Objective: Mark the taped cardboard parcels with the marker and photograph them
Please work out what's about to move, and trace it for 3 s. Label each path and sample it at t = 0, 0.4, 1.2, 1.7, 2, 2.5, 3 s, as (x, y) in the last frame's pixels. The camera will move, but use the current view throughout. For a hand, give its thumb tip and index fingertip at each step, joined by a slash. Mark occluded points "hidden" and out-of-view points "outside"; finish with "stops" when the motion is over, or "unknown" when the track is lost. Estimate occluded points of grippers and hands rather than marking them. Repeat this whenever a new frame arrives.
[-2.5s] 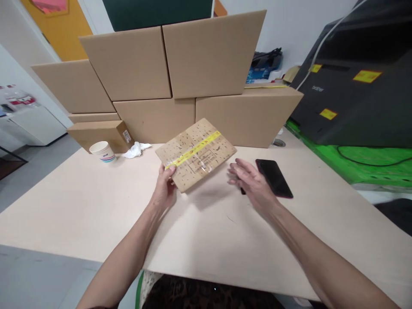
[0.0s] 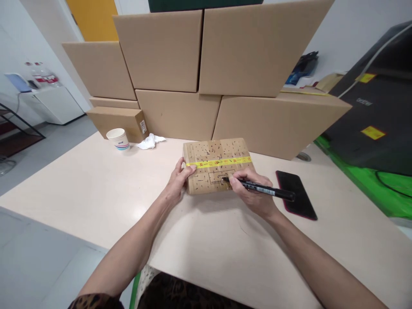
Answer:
black marker pen: (260, 188) (259, 186) (256, 181) (259, 178) (253, 184) (272, 181) (268, 182)
right hand: (232, 177)/(235, 185) (234, 175)/(236, 183) (228, 173)/(230, 180) (230, 171)/(231, 177) (225, 179)/(227, 184) (242, 173)/(243, 181) (241, 174)/(243, 184)

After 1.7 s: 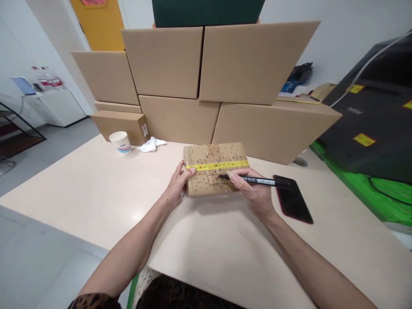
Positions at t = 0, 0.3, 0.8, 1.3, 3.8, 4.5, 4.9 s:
black marker pen: (255, 180) (249, 187) (267, 184) (264, 184) (271, 233) stops
left hand: (198, 168)/(192, 160) (197, 168)/(192, 160) (197, 168)/(192, 160) (198, 168)/(190, 159) (186, 160)/(184, 157) (198, 174)/(186, 156) (214, 198)/(210, 180)
right hand: (228, 174)/(229, 180) (224, 182)/(225, 187) (240, 176)/(241, 184) (239, 178)/(241, 187) (282, 191)/(291, 186) (274, 193)/(301, 187) (276, 195)/(305, 187)

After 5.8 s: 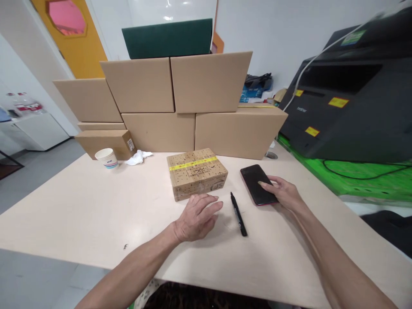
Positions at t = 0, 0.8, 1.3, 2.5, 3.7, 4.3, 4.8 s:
smartphone with red edges: (259, 185) (208, 177) (204, 174) (256, 174) (269, 185) stops
left hand: (213, 216)/(223, 204) (216, 197)/(212, 186) (212, 191)/(209, 182) (223, 206)/(227, 196) (202, 188)/(209, 184) (178, 172)/(174, 160) (178, 172)/(171, 157)
right hand: (257, 183)/(263, 178) (214, 179)/(214, 168) (210, 178)/(212, 167) (259, 176)/(265, 179) (272, 181)/(275, 181) (229, 165)/(219, 164) (233, 163)/(225, 162)

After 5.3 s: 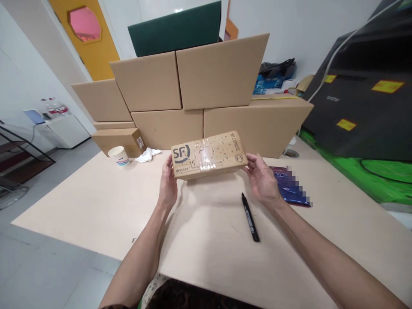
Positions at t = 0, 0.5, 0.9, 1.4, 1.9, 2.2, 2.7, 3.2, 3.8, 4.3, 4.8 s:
small cardboard parcel with yellow tape: (209, 157) (208, 170) (212, 162) (213, 162) (211, 159) (202, 157) (215, 160) (219, 176) (212, 164) (211, 166) (212, 162)
left hand: (167, 163)/(175, 154) (178, 165)/(182, 166) (187, 176)/(184, 160) (192, 172)/(187, 157) unknown
right hand: (257, 155)/(244, 156) (245, 158)/(236, 164) (253, 156)/(242, 157) (251, 158)/(243, 155) (242, 163)/(238, 162) (235, 165)/(225, 167) (235, 166)/(233, 164) (248, 160)/(235, 161) (242, 162)/(236, 157) (247, 162)/(239, 158) (243, 167)/(241, 154)

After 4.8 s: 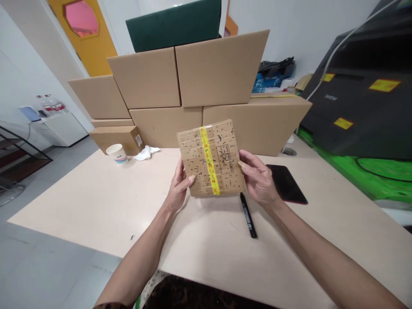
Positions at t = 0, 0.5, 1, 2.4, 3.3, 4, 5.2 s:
left hand: (195, 176)/(189, 156) (193, 174)/(192, 163) (193, 174)/(191, 157) (196, 173)/(187, 161) (187, 166)/(186, 157) (183, 167)/(183, 155) (189, 171)/(182, 153)
right hand: (241, 165)/(239, 152) (245, 160)/(239, 150) (244, 158)/(235, 151) (221, 177)/(224, 165) (240, 158)/(231, 158) (244, 156)/(234, 156) (246, 153)/(239, 156)

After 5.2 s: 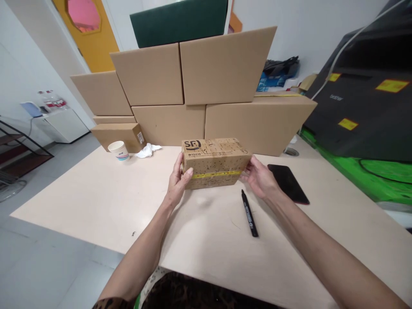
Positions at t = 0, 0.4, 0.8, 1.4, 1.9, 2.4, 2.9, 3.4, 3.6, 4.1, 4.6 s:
small cardboard parcel with yellow tape: (215, 162) (216, 159) (226, 159) (224, 152) (215, 162) (220, 162) (214, 160) (221, 163) (219, 166) (211, 170) (209, 156)
left hand: (192, 169)/(185, 151) (185, 162)/(186, 155) (192, 168)/(199, 166) (196, 170)/(192, 159) (191, 174)/(186, 156) (189, 171)/(184, 154) (196, 181)/(180, 149) (185, 164)/(187, 155) (181, 163)/(185, 157) (193, 169)/(188, 163) (177, 163)/(173, 151)
right hand: (249, 152)/(241, 155) (268, 150)/(257, 141) (258, 159)/(270, 139) (263, 153)/(268, 140) (253, 157)/(250, 155) (254, 153)/(250, 146) (256, 153)/(250, 149) (251, 153)/(247, 154) (249, 155)/(245, 151) (241, 160)/(238, 160) (248, 158)/(243, 154)

